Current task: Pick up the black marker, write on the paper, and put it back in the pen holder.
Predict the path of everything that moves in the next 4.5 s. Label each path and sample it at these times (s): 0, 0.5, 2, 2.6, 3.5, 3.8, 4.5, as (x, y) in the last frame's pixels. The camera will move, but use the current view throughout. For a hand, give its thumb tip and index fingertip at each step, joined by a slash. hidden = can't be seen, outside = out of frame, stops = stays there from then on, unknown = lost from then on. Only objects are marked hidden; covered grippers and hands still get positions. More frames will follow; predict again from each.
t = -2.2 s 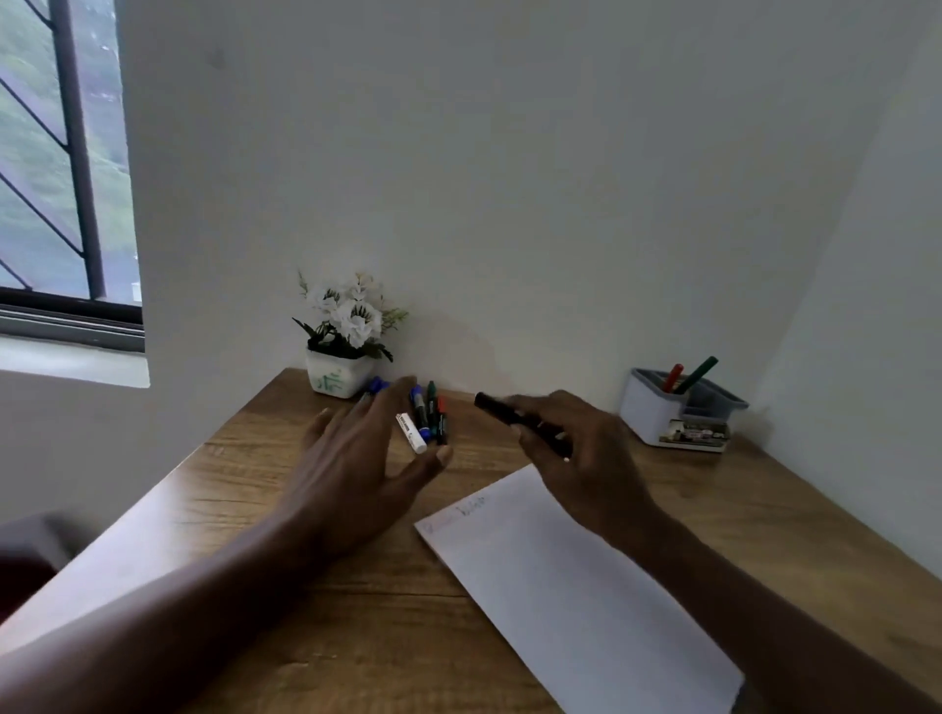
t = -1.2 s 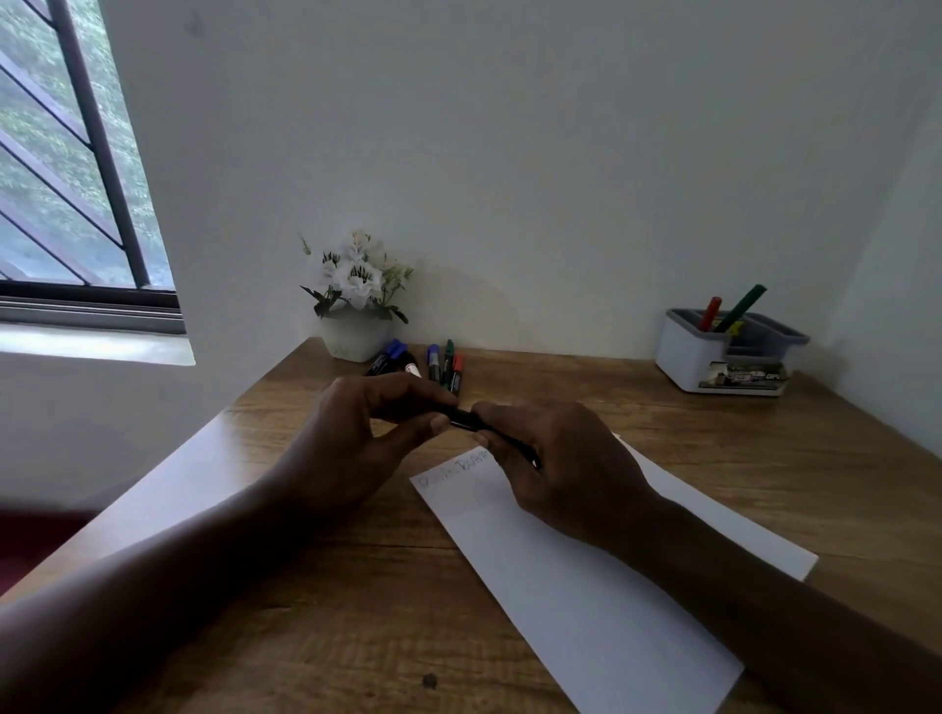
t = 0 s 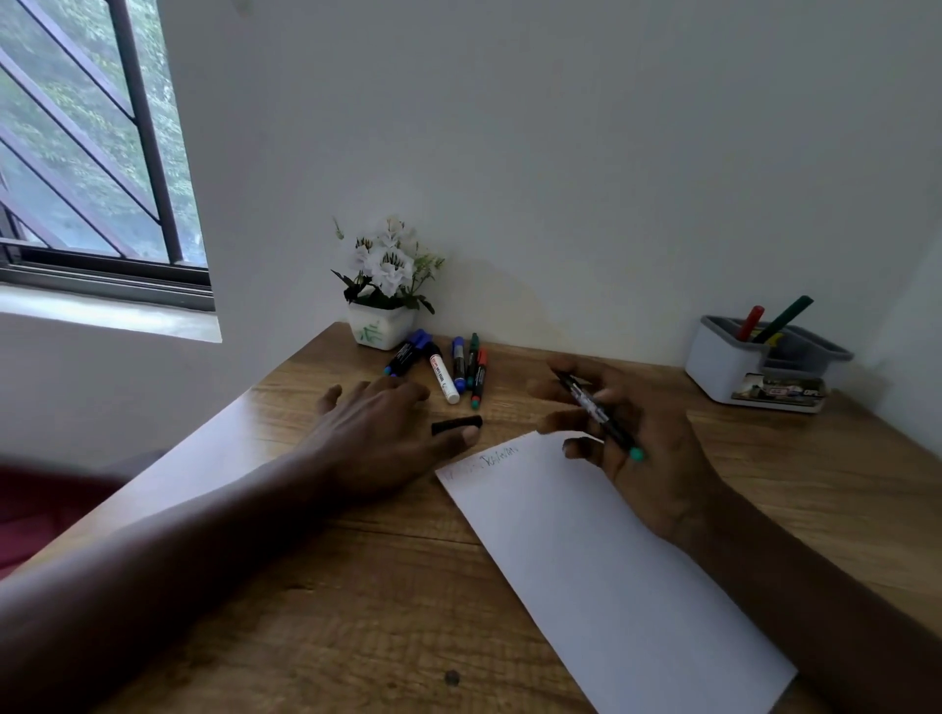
left hand: (477, 423)/(434, 396) (485, 460)/(435, 409) (478, 467)/(440, 401) stops
right hand: (583, 391)/(550, 363) (546, 404)/(524, 423) (530, 429)/(542, 449) (532, 429)/(541, 457) (543, 418)/(548, 441) stops

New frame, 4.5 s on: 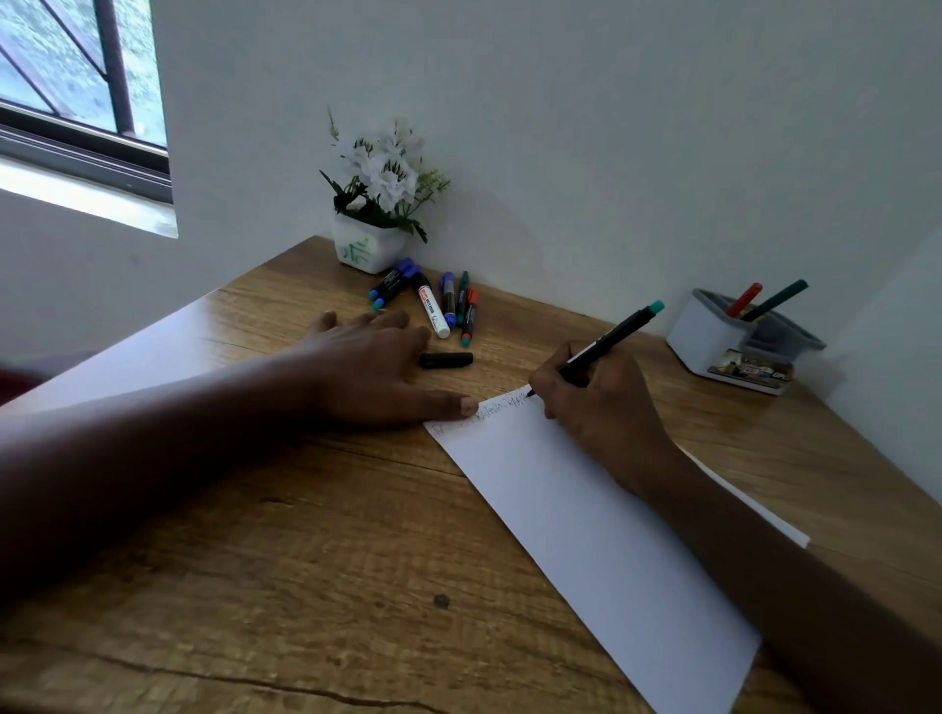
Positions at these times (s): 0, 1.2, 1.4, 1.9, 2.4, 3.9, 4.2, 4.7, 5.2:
black marker: (598, 347) (639, 353) (651, 347) (637, 355) (628, 360) (619, 321) (619, 351) (884, 223) (781, 281)
black marker cap: (446, 359) (454, 359) (456, 368) (480, 407) (482, 362) (569, 297) (615, 292) outside (800, 266)
left hand: (471, 399)/(432, 333) (462, 357)/(461, 329) (452, 367)/(461, 349) (481, 352)/(485, 346) (476, 356)/(479, 357) (481, 388)/(449, 304) (473, 396)/(423, 330) (466, 398)/(430, 328) (464, 390)/(435, 327)
right hand: (538, 361)/(542, 386) (580, 331)/(550, 328) (576, 332)/(573, 335) (567, 341)/(558, 352) (563, 345)/(550, 357) (611, 294)/(568, 294) (606, 328)/(604, 306) (905, 212)/outside (791, 274)/(800, 257)

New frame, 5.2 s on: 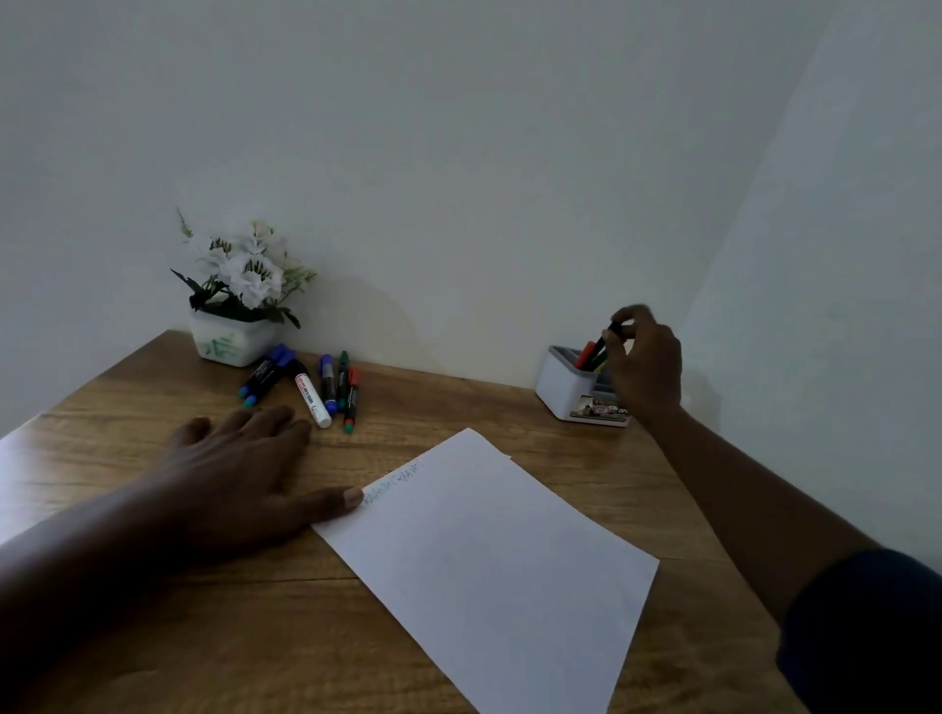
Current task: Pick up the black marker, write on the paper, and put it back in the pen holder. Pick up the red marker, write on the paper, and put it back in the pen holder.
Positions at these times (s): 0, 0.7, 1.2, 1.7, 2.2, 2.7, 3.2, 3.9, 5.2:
black marker: (605, 342) hidden hidden hidden hidden (594, 362) stops
black marker cap: (615, 328) hidden hidden hidden hidden (595, 360) stops
red marker with black barrel: (352, 400) (352, 400) (351, 400) (373, 383) (407, 403) (398, 443) (398, 450) (423, 418) (482, 434)
red marker cap: (353, 378) (353, 378) (353, 376) (359, 359) (374, 387) (352, 433) (349, 435) (321, 441) (315, 441)
left hand: (349, 486)/(316, 418) (353, 493)/(319, 420) (352, 501)/(320, 416) (356, 498)/(318, 415) (347, 459)/(326, 412) (334, 436)/(353, 416) (331, 439)/(351, 419) (309, 443)/(308, 431) (342, 495)/(298, 414)
right hand: (612, 334)/(615, 320) (544, 338)/(538, 308) (355, 383)/(367, 382) (353, 371)/(379, 368) (396, 408)/(386, 390) (373, 439)/(365, 429) (365, 446)/(358, 415) (414, 423)/(409, 360) (423, 428)/(415, 445)

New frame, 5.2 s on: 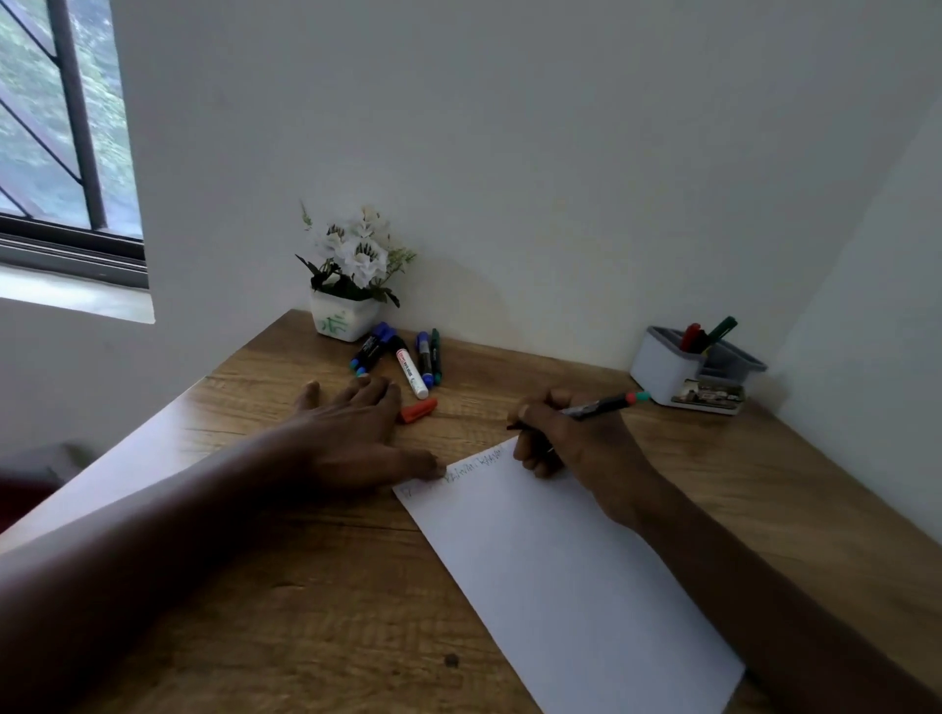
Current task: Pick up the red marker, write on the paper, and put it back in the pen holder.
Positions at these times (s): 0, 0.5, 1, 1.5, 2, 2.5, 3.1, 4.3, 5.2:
red marker with black barrel: (580, 411) (569, 396) (563, 404) (564, 401) (567, 397) (568, 396) (573, 396) (577, 392) (585, 393)
right hand: (519, 403)/(511, 419) (522, 422)/(530, 438) (514, 436)/(514, 443) (515, 427)/(518, 444) (521, 420)/(526, 439) (520, 423)/(526, 438) (528, 419)/(528, 433) (531, 418)/(534, 429) (537, 415)/(537, 431)

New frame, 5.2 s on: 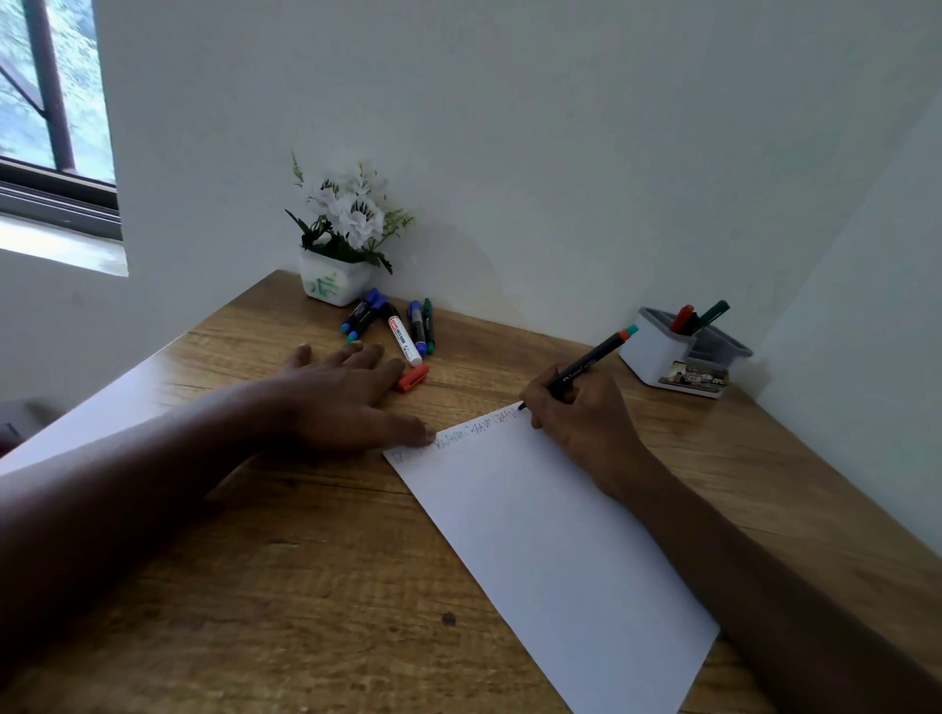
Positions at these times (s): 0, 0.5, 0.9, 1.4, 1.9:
red marker with black barrel: (580, 367) (604, 364) (599, 355) (594, 360) (568, 366)
red marker cap: (412, 377) (412, 377) (419, 372) (442, 344) (461, 369)
left hand: (429, 428)/(408, 359) (431, 422)/(410, 358) (433, 378)/(409, 364) (429, 354)/(429, 345) (445, 378)/(449, 371)
right hand: (530, 386)/(530, 402) (550, 376)/(542, 389) (557, 344)/(539, 352) (555, 350)/(553, 360) (532, 353)/(519, 366)

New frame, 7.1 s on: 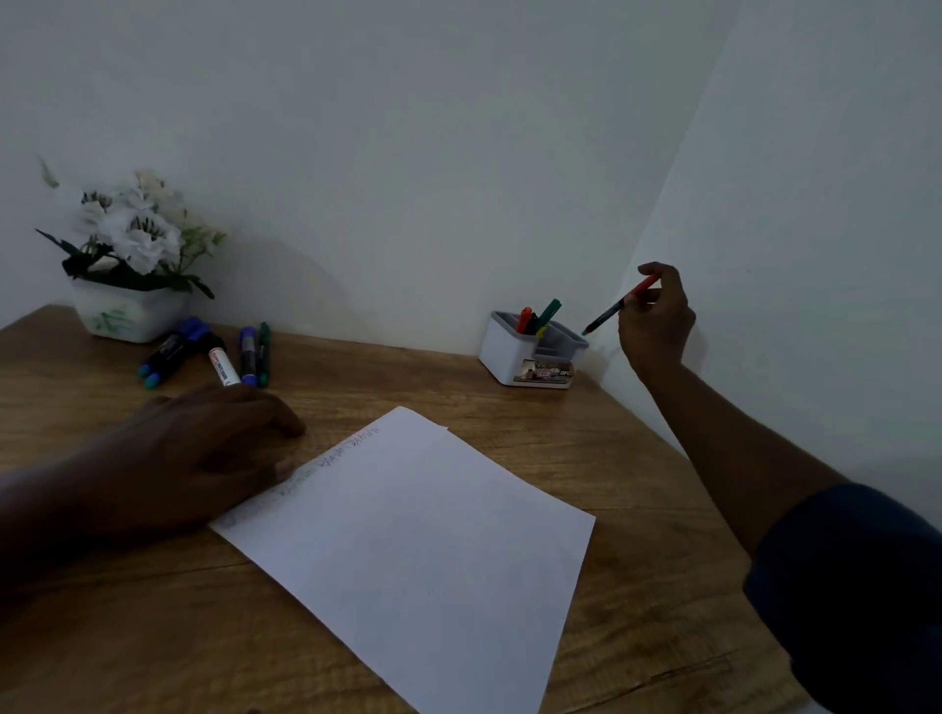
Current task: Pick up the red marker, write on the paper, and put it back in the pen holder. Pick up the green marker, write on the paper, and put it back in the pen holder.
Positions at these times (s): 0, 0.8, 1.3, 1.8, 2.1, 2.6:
red marker with black barrel: (621, 303) (591, 324) (572, 337) stops
red marker cap: (645, 284) (603, 314) (578, 333) stops
green marker with black barrel: (263, 353) (263, 353) (263, 353) (272, 351) (308, 306) (340, 409)

